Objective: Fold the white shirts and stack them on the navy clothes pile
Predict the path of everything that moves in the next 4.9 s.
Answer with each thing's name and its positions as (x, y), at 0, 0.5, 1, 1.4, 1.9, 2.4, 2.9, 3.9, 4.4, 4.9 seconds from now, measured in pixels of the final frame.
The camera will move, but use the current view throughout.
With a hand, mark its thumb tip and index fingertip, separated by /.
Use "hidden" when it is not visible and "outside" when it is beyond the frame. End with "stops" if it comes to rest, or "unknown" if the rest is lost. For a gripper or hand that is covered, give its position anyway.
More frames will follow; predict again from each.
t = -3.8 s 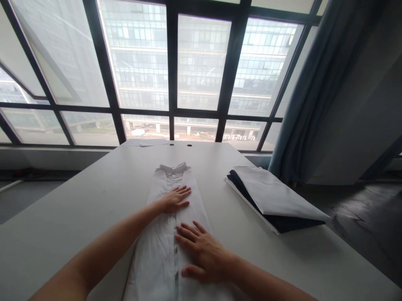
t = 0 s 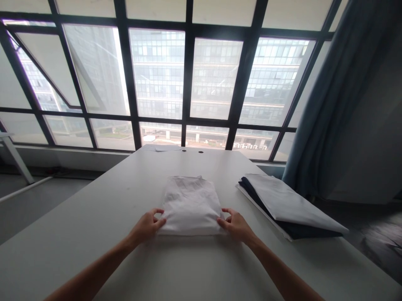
left hand: (167, 219)/(164, 214) (169, 225)/(165, 214) (175, 182)/(170, 187) (170, 180)/(171, 182) (186, 196)/(182, 188) (183, 188)/(178, 182) (191, 224)/(190, 210) (180, 191)/(177, 184) (163, 192)/(164, 189) (162, 208)/(167, 203)
right hand: (217, 218)/(221, 210) (215, 221)/(222, 207) (210, 188)/(215, 184) (212, 182)/(213, 178) (192, 194)/(194, 185) (198, 189)/(202, 183) (193, 217)/(197, 205) (193, 194)/(196, 187) (215, 193)/(221, 198) (210, 196)/(212, 201)

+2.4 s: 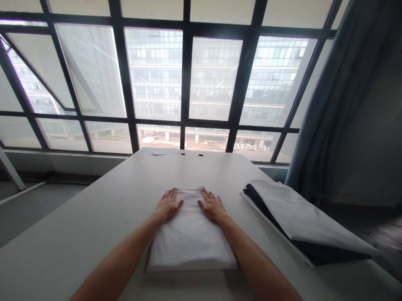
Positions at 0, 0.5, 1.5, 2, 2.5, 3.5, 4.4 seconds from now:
white collared shirt: (190, 227) (190, 227) (190, 227) (190, 227) (192, 227) hidden (301, 214)
left hand: (182, 198)/(176, 190) (192, 246)/(189, 226) (178, 201)/(175, 193) (159, 204)/(160, 198) (158, 223)/(163, 217) (161, 225)/(164, 216) (187, 220)/(182, 208)
right hand: (199, 199)/(203, 191) (194, 236)/(198, 219) (193, 205)/(196, 196) (218, 204)/(225, 209) (212, 208)/(215, 213) unknown

